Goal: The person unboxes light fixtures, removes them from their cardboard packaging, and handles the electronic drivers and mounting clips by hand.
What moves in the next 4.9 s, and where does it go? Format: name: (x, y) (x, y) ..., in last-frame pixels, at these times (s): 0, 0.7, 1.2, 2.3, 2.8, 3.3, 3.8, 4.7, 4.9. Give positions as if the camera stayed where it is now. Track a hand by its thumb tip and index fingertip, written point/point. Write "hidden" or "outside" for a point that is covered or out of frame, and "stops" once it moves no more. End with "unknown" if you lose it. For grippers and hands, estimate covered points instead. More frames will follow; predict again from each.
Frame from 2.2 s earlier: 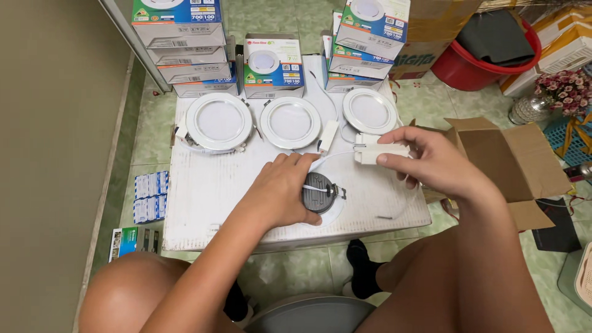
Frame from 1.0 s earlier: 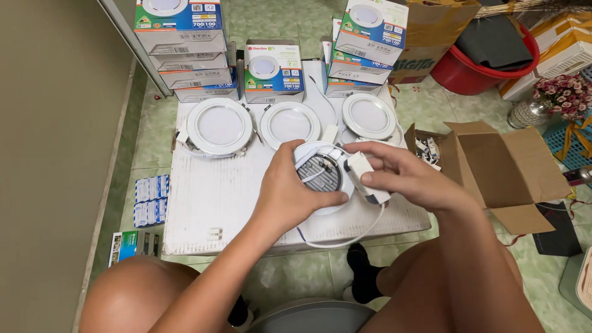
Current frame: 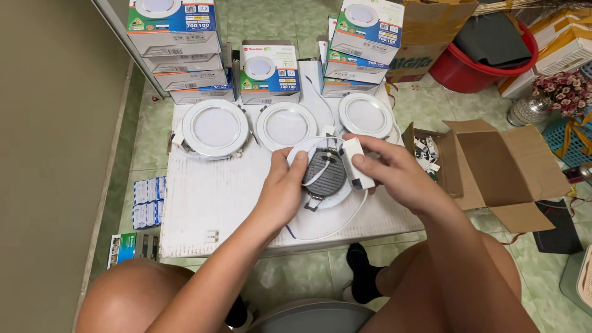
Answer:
round white LED downlight with wired driver: (323, 173) (326, 171) (324, 171) (322, 169) (321, 179) (318, 173) (328, 162) (412, 107) (409, 108)
white, blue and green downlight box: (270, 72) (270, 72) (270, 72) (270, 72) (270, 72) (270, 72) (270, 72) (284, 73) (288, 59)
left hand: (301, 146)/(299, 150) (306, 148)/(299, 145) (302, 145)/(301, 141) (309, 150)/(298, 139) (327, 164)/(322, 157) (318, 156)/(312, 146) (282, 129)/(299, 128) (316, 69)/(264, 42) (316, 63)/(270, 19)
right hand: (353, 158)/(346, 138) (366, 151)/(354, 134) (362, 163)/(357, 138) (347, 165)/(352, 123) (357, 153)/(352, 131) (324, 173)/(339, 129) (336, 163)/(356, 119) (427, 102)/(446, 76) (421, 105)/(440, 77)

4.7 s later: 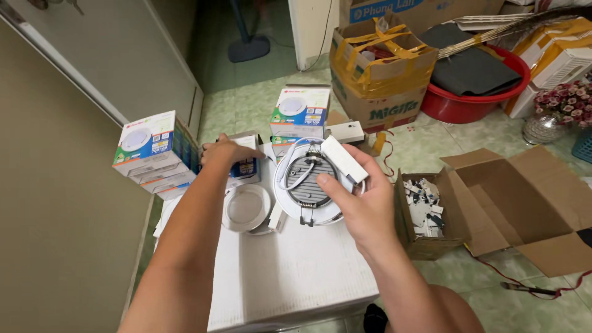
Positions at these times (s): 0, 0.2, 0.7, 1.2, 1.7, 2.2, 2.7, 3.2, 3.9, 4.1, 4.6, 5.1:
round white LED downlight with wired driver: (311, 181) (308, 183) (286, 200) (243, 227) (263, 223) (293, 200) (266, 218) (238, 252) (260, 248) (260, 247) (252, 261) (260, 272)
white, blue and green downlight box: (243, 159) (242, 148) (217, 211) (210, 276) (218, 283) (238, 274) (231, 285) (220, 290) (232, 287) (231, 288) (237, 288) (239, 290)
left hand: (264, 152)/(224, 139) (262, 148)/(223, 124) (227, 254)/(197, 165) (217, 327)/(195, 218) outside/(205, 222) outside/(217, 224) outside/(208, 227) outside/(194, 230) outside/(207, 239) outside/(209, 240) outside/(208, 235) outside/(212, 239)
right hand: (314, 178)/(340, 149) (310, 181)/(335, 150) (304, 192)/(309, 160) (257, 215)/(261, 192) (276, 213)/(288, 195) (311, 200)/(331, 179) (282, 223)/(308, 199) (244, 246)/(254, 211) (249, 243)/(280, 214) (250, 243)/(285, 211) (240, 267)/(259, 224) (256, 260)/(256, 227)

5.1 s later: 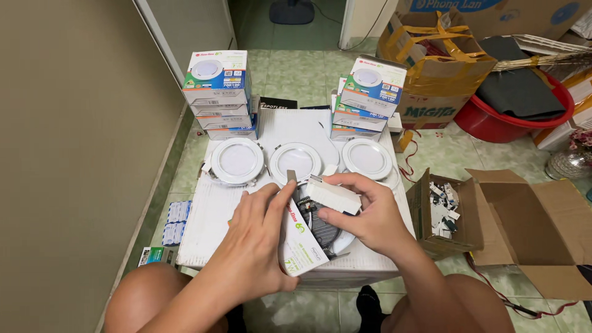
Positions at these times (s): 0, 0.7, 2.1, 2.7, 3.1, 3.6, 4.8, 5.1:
round white LED downlight with wired driver: (324, 226) (329, 246) (332, 224) (328, 199) (325, 198) (331, 200) (309, 180) (318, 184)
white, blue and green downlight box: (299, 237) (301, 241) (311, 229) (311, 210) (307, 212) (316, 215) (307, 187) (312, 192)
left hand: (293, 281)/(291, 183) (290, 288)/(303, 193) (293, 271)/(308, 183) (309, 249)/(299, 164) (307, 251)/(295, 166) (311, 249)/(305, 165) (329, 215)/(266, 166) (320, 214)/(275, 164)
right hand: (322, 214)/(327, 184) (314, 222)/(314, 197) (336, 187)/(341, 176) (361, 203)/(359, 189) (369, 191)/(366, 182) (369, 182)/(368, 174) (322, 214)/(332, 165) (336, 213)/(331, 165)

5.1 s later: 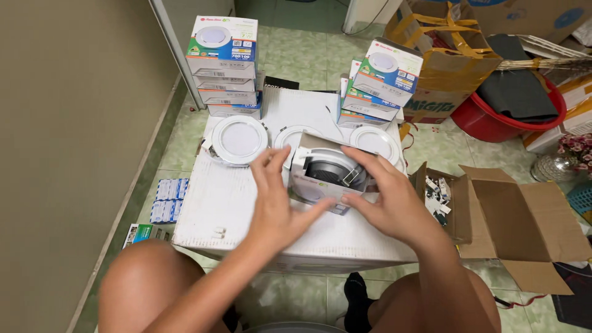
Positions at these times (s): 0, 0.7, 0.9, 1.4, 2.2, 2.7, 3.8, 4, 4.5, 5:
left hand: (331, 201)/(288, 145) (294, 172)/(297, 173) (307, 178)/(298, 181) (297, 193)/(294, 176) (239, 216)/(245, 203) (344, 139)/(354, 124) (331, 130)/(339, 117) (338, 135)/(345, 122) (339, 139)/(342, 123) (341, 143)/(343, 122)
right hand: (347, 200)/(345, 151) (349, 200)/(346, 164) (347, 203)/(341, 174) (347, 203)/(340, 169) (393, 153)/(399, 145) (347, 144)/(344, 127) (344, 144)/(346, 123) (351, 145)/(358, 125) (352, 146)/(349, 130) (353, 152)/(355, 122)

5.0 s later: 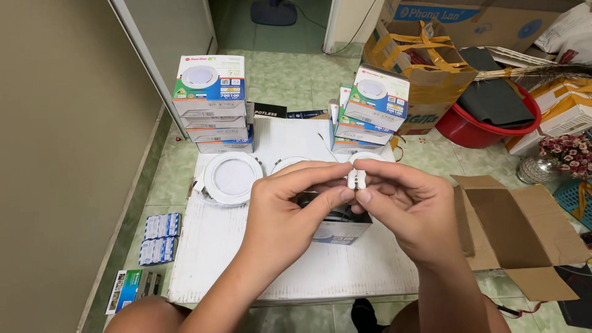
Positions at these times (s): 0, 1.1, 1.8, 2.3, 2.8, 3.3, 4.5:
white, blue and green downlight box: (339, 226) (339, 226) (339, 226) (339, 226) (339, 226) (339, 226) (329, 213)
small white wire connector: (356, 179) (354, 180) (353, 191) (354, 190) (356, 192) (350, 194) hidden
left hand: (349, 192)/(349, 169) (346, 192)/(348, 167) (344, 189)/(350, 178) (343, 187)/(348, 185) (346, 190)/(346, 184) (342, 187)/(342, 179) (295, 199)/(312, 168)
right hand: (360, 196)/(358, 163) (358, 198)/(356, 166) (343, 203)/(353, 178) (346, 206)/(354, 180) (348, 202)/(353, 180) (342, 205)/(352, 183) (373, 178)/(367, 163)

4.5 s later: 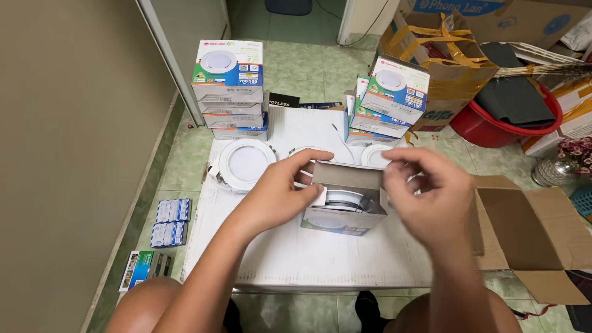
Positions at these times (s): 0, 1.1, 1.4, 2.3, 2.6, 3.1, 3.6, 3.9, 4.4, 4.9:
white, blue and green downlight box: (344, 203) (344, 208) (346, 209) (299, 121) (289, 121) stops
white, blue and green downlight box: (396, 90) (396, 90) (396, 90) (396, 90) (396, 90) (388, 89) (338, 178) (345, 217) (394, 86) (382, 99)
left hand: (311, 188)/(329, 157) (318, 222)/(335, 200) (323, 213)/(328, 171) (303, 197)/(313, 190) (306, 196)/(316, 192) (322, 203)/(329, 200) (315, 185)/(290, 146) (323, 203)/(308, 176) (346, 236)/(345, 220) (273, 168)/(275, 160)
right hand: (391, 170)/(386, 154) (363, 232)/(356, 196) (362, 223)/(368, 190) (326, 113)/(315, 110) (329, 62)/(328, 51) (363, 87)/(422, 69) (309, 212)/(384, 157) (307, 258)/(391, 190) (357, 101)/(413, 71) (305, 148)/(331, 109)

